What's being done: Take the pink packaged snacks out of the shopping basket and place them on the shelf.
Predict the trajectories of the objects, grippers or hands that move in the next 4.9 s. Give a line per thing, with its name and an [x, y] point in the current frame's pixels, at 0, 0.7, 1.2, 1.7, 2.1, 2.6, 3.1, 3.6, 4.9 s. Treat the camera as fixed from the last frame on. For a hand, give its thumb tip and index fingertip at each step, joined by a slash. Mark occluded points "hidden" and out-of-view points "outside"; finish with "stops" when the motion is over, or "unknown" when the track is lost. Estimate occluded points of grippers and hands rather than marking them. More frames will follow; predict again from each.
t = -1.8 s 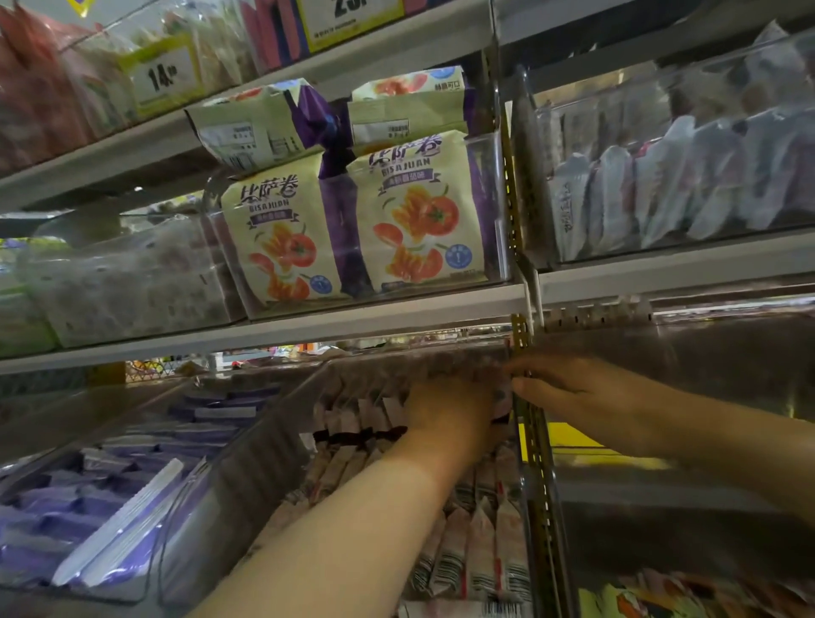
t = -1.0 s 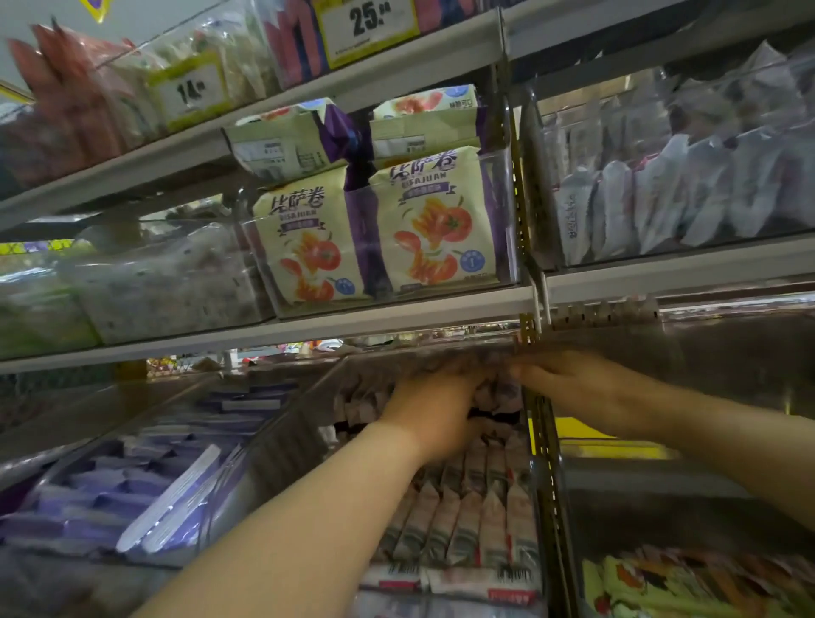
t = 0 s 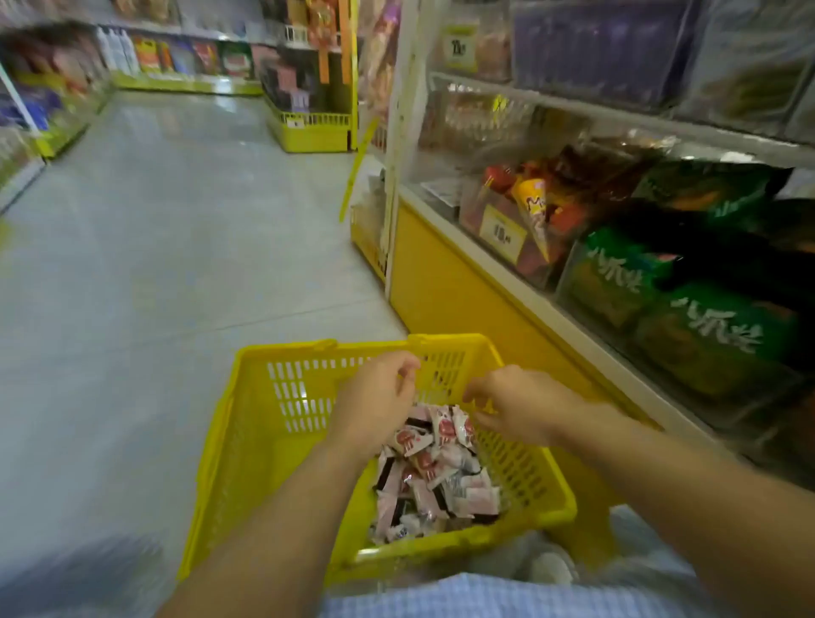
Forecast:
bunch of pink snack packets: hidden [447, 521] [450, 514] [413, 455] [420, 406] [422, 396] [431, 388] [434, 377] hidden
left hand: [413, 371]/[422, 364] [448, 548]/[432, 504] [447, 511]/[447, 506] [407, 461]/[403, 457] [406, 382]/[428, 397] [431, 411]/[420, 390] [427, 390]/[411, 370] [407, 353]/[427, 368] outside
right hand: [466, 409]/[461, 397] [455, 504]/[449, 478] [463, 477]/[476, 479] [449, 396]/[455, 383] [435, 407]/[434, 375] [438, 379]/[437, 384] [431, 390]/[425, 388] [430, 371]/[423, 371] unknown

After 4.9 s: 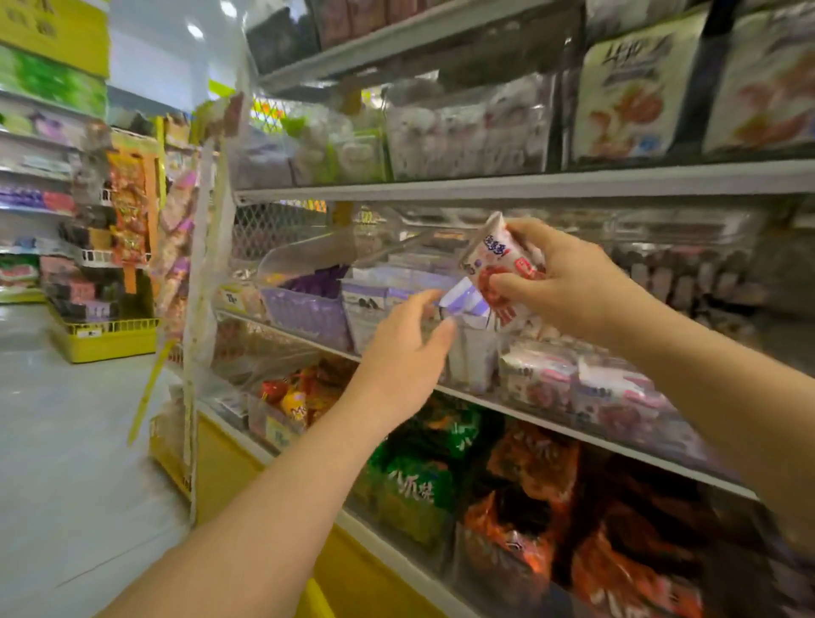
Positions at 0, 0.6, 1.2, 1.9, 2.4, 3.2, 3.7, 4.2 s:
bunch of pink snack packets: [500, 271] [554, 285] [557, 287] [556, 290] hidden hidden hidden hidden
left hand: [452, 312]/[444, 284] [496, 336]/[509, 312] [500, 336]/[512, 317] [392, 375]/[407, 357] outside outside outside outside
right hand: [488, 278]/[490, 229] [528, 297]/[545, 267] [544, 296]/[550, 285] [435, 322]/[425, 311] outside outside outside outside

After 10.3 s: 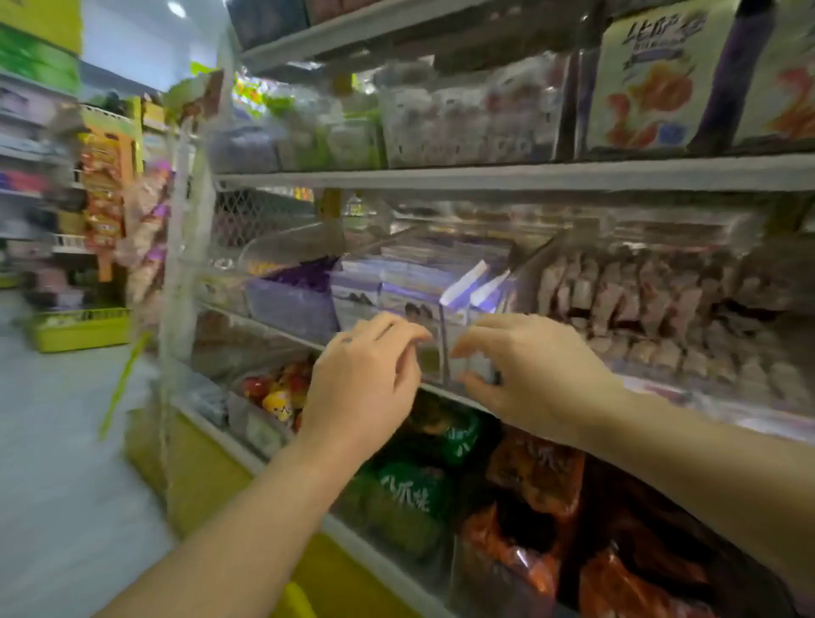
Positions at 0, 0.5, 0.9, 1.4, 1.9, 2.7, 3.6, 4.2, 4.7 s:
left hand: [408, 353]/[426, 338] outside outside outside outside outside outside outside outside
right hand: [454, 372]/[445, 354] outside outside outside outside outside outside outside outside

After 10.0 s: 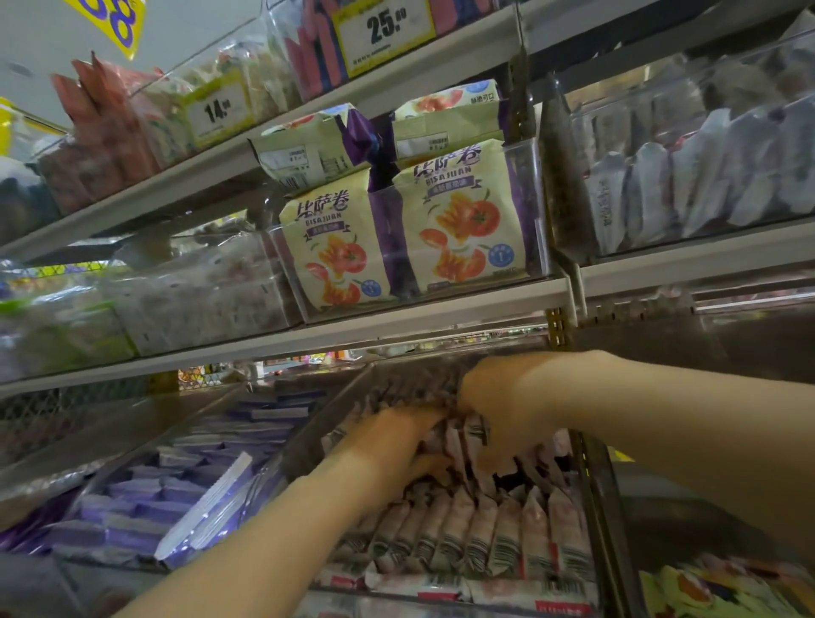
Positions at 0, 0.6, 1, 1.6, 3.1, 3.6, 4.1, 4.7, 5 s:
left hand: [446, 455]/[460, 402] [359, 446]/[375, 392] outside outside outside outside outside outside outside
right hand: [472, 463]/[483, 425] [377, 464]/[369, 435] outside outside outside outside outside outside outside

